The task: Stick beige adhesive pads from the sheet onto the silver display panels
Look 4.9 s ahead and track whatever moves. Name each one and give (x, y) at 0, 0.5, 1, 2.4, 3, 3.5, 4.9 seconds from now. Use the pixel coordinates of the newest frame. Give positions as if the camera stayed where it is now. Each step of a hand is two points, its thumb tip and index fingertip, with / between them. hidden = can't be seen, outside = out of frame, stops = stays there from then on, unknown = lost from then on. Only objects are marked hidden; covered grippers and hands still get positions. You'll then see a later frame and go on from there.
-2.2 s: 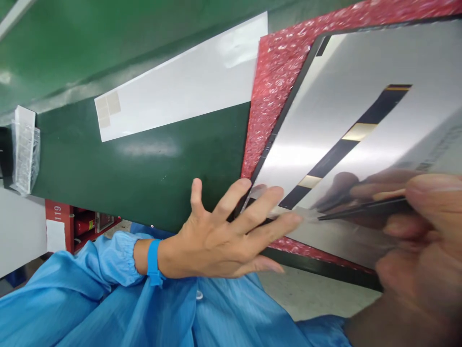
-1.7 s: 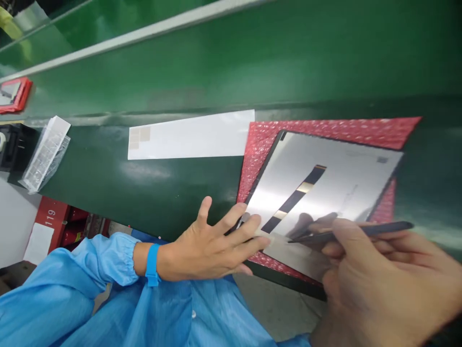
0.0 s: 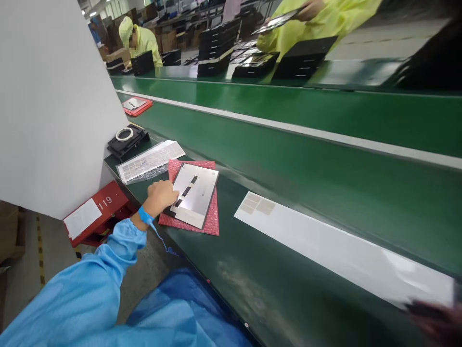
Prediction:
black tweezers: hidden outside (353, 252) (357, 253) (351, 251) (372, 255) outside
silver display panel on red bubble wrap: (193, 194) (200, 186) stops
beige adhesive pad: hidden hidden hidden hidden hidden (313, 260) outside
left hand: (180, 190)/(175, 189) (295, 258)/(294, 240) (296, 270)/(301, 244) (297, 270)/(305, 248) (296, 270)/(305, 249) (294, 271)/(306, 247) (281, 229)/(286, 221)

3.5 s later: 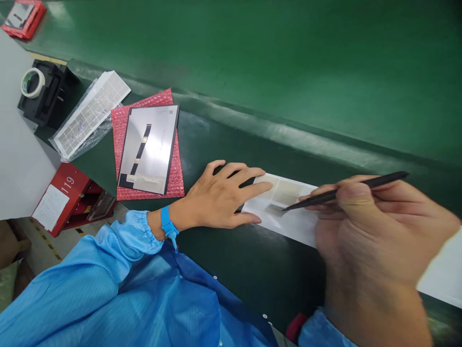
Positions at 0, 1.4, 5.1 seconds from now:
black tweezers: (345, 191) outside outside
beige adhesive pad: (275, 209) outside (363, 188)
left hand: (256, 217)/(269, 188) (242, 177)/(249, 164) (252, 219)/(259, 205)
right hand: (335, 185)/(337, 191) outside outside

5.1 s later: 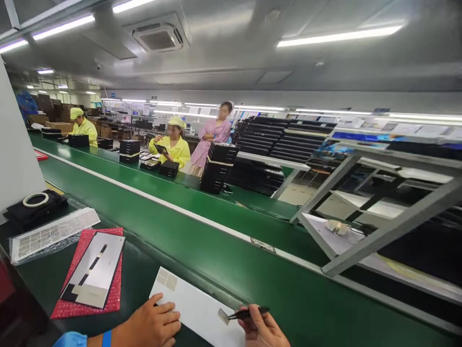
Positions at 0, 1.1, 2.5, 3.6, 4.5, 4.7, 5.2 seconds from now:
black tweezers: (248, 313) (271, 323) (276, 330) (278, 332) (273, 330) stops
beige adhesive pad: (223, 316) (241, 318) (247, 323) stops
left hand: (176, 346)/(180, 330) (166, 324)/(161, 334) outside outside outside outside outside
right hand: (251, 305)/(252, 308) (270, 314)/(274, 323) (278, 319)/(284, 335) (278, 321)/(282, 331) stops

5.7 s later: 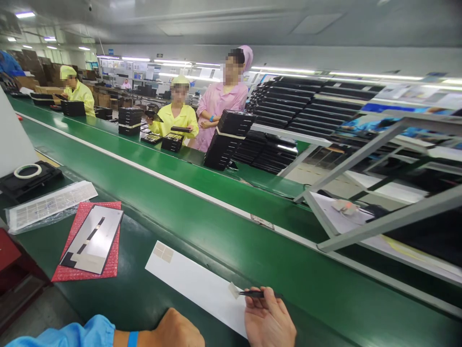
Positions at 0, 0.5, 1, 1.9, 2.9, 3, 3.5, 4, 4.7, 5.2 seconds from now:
white adhesive pad backing sheet: (196, 284) (196, 284) (196, 284) (196, 284) (192, 277) (192, 276) stops
beige adhesive pad: (234, 290) (234, 290) (234, 291) (236, 289) (236, 287) (236, 287) (239, 286) (238, 284) (234, 280) (234, 279)
left hand: outside outside outside outside/(212, 329) outside/(211, 309) outside/(211, 307) unknown

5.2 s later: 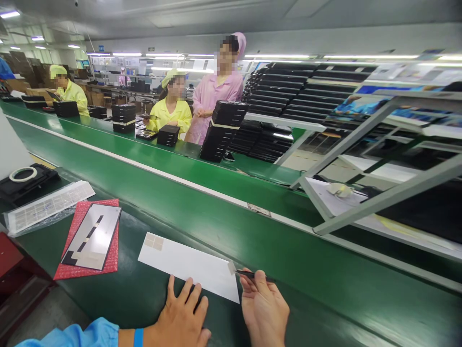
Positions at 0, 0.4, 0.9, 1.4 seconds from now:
left hand: (211, 338)/(210, 299) (212, 338)/(210, 299) (212, 338)/(210, 299) (202, 303)/(203, 282)
right hand: (253, 268)/(257, 279) (253, 270)/(257, 279) (254, 270)/(259, 280) (264, 266)/(260, 271)

